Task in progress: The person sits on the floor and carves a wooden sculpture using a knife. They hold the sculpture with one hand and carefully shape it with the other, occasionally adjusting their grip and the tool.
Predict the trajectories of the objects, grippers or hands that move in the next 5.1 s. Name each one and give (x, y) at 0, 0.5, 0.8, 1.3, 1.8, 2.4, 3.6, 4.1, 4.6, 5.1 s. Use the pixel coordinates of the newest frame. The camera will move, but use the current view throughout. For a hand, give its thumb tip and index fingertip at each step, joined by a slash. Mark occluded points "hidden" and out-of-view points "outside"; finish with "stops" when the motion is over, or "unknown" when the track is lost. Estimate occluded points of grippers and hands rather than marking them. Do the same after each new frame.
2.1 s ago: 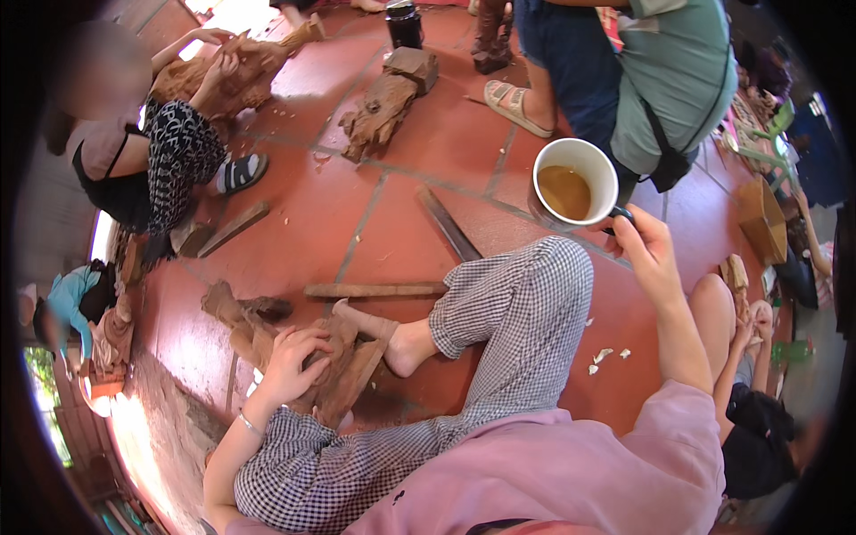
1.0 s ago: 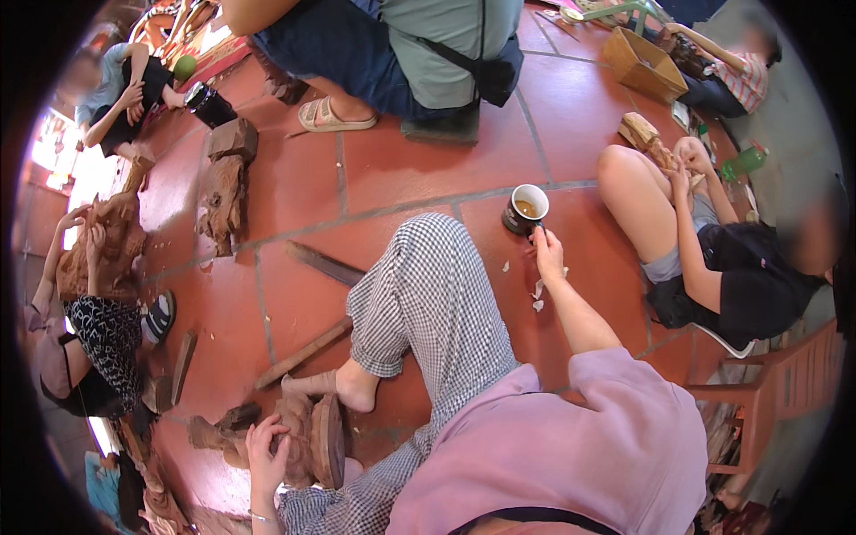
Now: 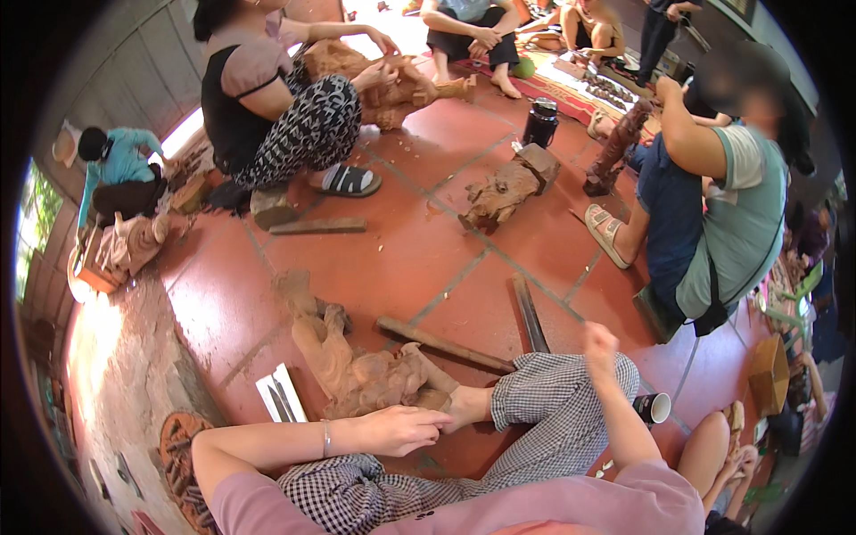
flat steel carving knife: (278, 403) (278, 403) (278, 403) (278, 403) (278, 403) (278, 403) (278, 403) (278, 403) (281, 417) (251, 368)
left hand: (428, 441)/(432, 437) (430, 439)/(437, 433) (432, 432)/(439, 430) (433, 429)/(439, 428) (434, 428)/(442, 427) (434, 428)/(440, 429) (361, 363)/(359, 368) (267, 401)/(268, 404) (286, 420)/(279, 416) (255, 361)/(250, 359)
right hand: (588, 326)/(587, 337) (449, 354)/(453, 351) (453, 352)/(457, 349) (453, 353)/(457, 350) (454, 352)/(457, 348) (453, 352)/(456, 349) (461, 348)/(465, 346) (462, 345)/(465, 345) (459, 351)/(462, 336) (467, 350)/(468, 332)

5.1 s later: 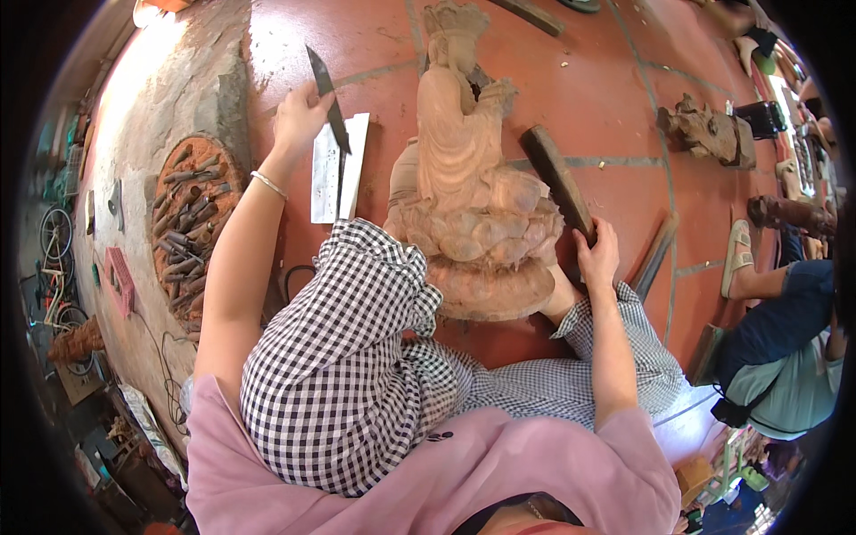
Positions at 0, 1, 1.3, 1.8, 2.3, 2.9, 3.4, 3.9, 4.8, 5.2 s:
flat steel carving knife: (329, 100) (568, 269) (623, 198) (622, 203) (630, 238) (607, 214) (625, 191) (608, 180) stops
left hand: (333, 96)/(326, 92) (560, 251)/(553, 268) (532, 330)/(519, 319) (546, 267)/(536, 256) (492, 385)/(511, 364) (481, 342)/(492, 337) stops
right hand: (577, 232)/(591, 217) (546, 213)/(560, 185) (588, 184)/(583, 178) (607, 208)/(607, 198) (574, 206)/(576, 192) (519, 199)/(535, 192) (539, 185)/(542, 171) (531, 184)/(537, 173) (542, 180)/(539, 172) (526, 187)/(542, 173)

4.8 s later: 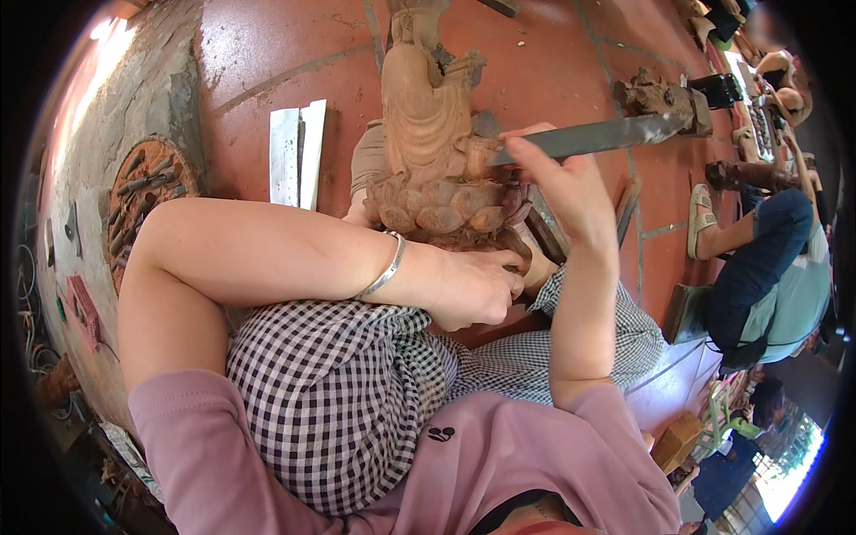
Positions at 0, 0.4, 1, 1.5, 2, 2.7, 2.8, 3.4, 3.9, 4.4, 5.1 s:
flat steel carving knife: (586, 139) (583, 143) (577, 163) (527, 157) (553, 136) (586, 138) (568, 141) (588, 135) (575, 150) (604, 146) (575, 148)
wooden seated Buddha sculpture: (432, 139) (430, 137) (433, 134) (422, 125) (427, 126) (430, 138) stops
right hand: (512, 147)/(507, 141) (496, 156)/(510, 142) (498, 162)/(505, 156) (474, 162)/(499, 143) (487, 159)/(497, 150) (495, 157)/(499, 144) (488, 156)/(496, 141) (509, 154)/(503, 136) (491, 158)/(497, 136) (525, 156)/(517, 143) (501, 155)/(502, 146)

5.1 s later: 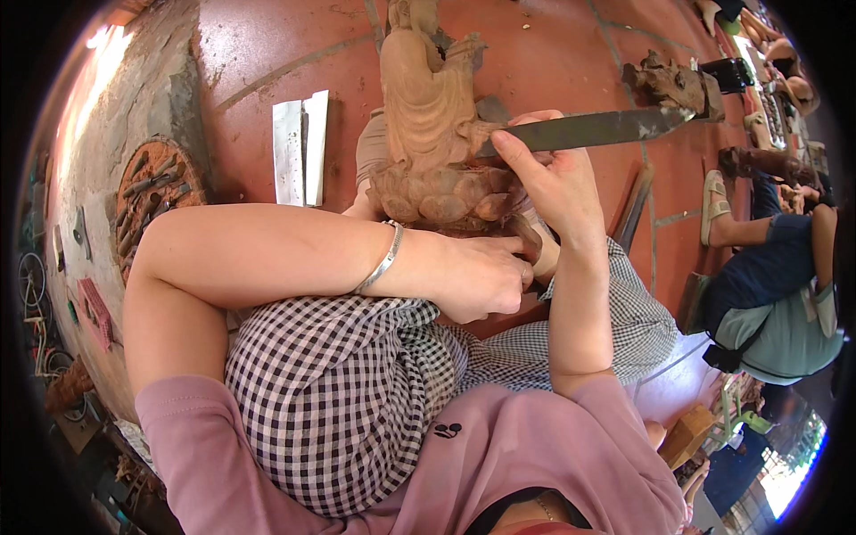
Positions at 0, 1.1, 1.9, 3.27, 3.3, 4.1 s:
flat steel carving knife: (586, 131) (586, 118) (606, 158) (593, 150) (594, 153) (586, 158)
right hand: (509, 140)/(509, 131) (502, 131)/(500, 122) (530, 144)/(527, 145) (530, 141)/(524, 141) (527, 142)/(522, 142) (505, 152)/(505, 136)

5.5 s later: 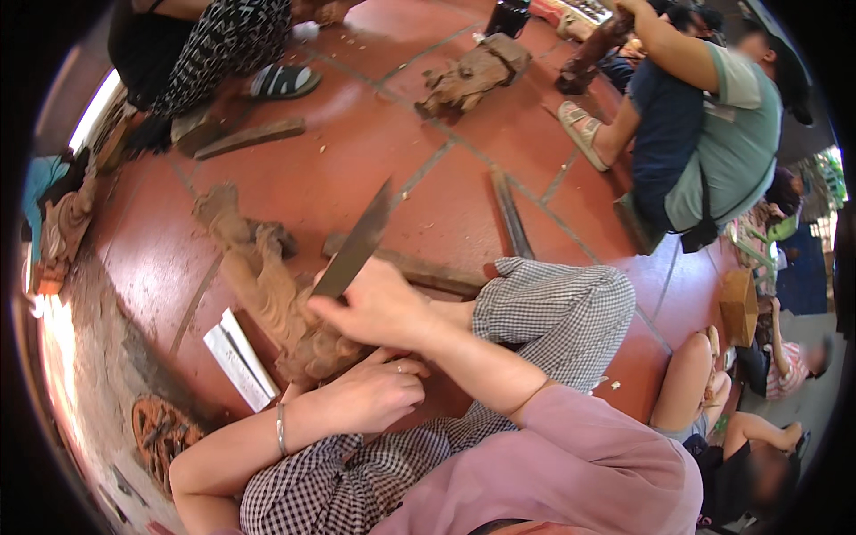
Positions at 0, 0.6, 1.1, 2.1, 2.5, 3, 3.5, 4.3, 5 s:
flat steel carving knife: (356, 246) (350, 235) (347, 257) (349, 265) (354, 265) (369, 254) (374, 246) (371, 261) (364, 261)
right hand: (319, 291)/(325, 281) (317, 296)/(330, 288) (316, 296)/(326, 283) (317, 309)/(323, 288) (320, 303)/(321, 283) (324, 303)/(331, 291) (328, 302)/(333, 289) (322, 305)/(326, 280) (321, 307)/(326, 283)

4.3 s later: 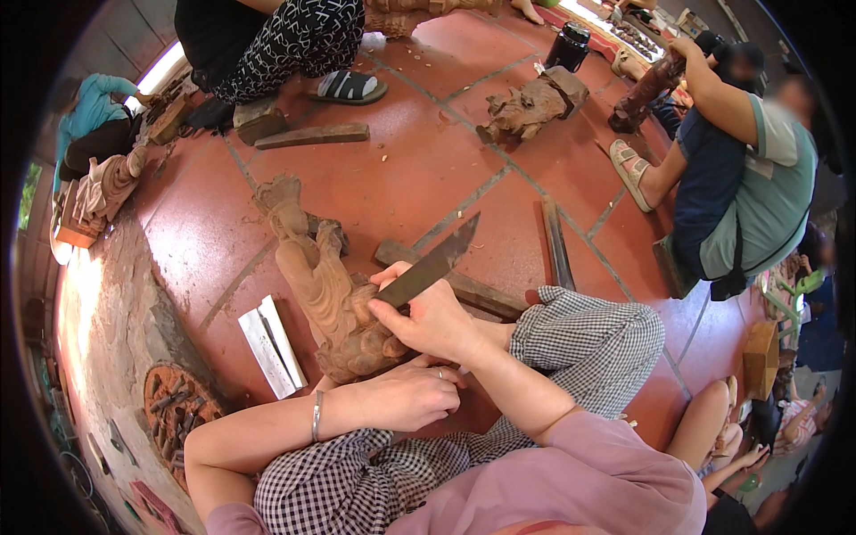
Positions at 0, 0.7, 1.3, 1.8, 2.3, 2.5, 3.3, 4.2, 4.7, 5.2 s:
flat steel carving knife: (428, 270) (421, 269) (406, 283) (396, 287) (410, 258) (403, 270) (429, 257) (457, 289) stops
right hand: (375, 305)/(381, 282) (373, 307)/(381, 284) (367, 308)/(377, 284) (362, 317)/(381, 294) (370, 309)/(382, 290) (365, 310)/(377, 289) (376, 302)/(382, 284) (392, 303)/(388, 296) stops

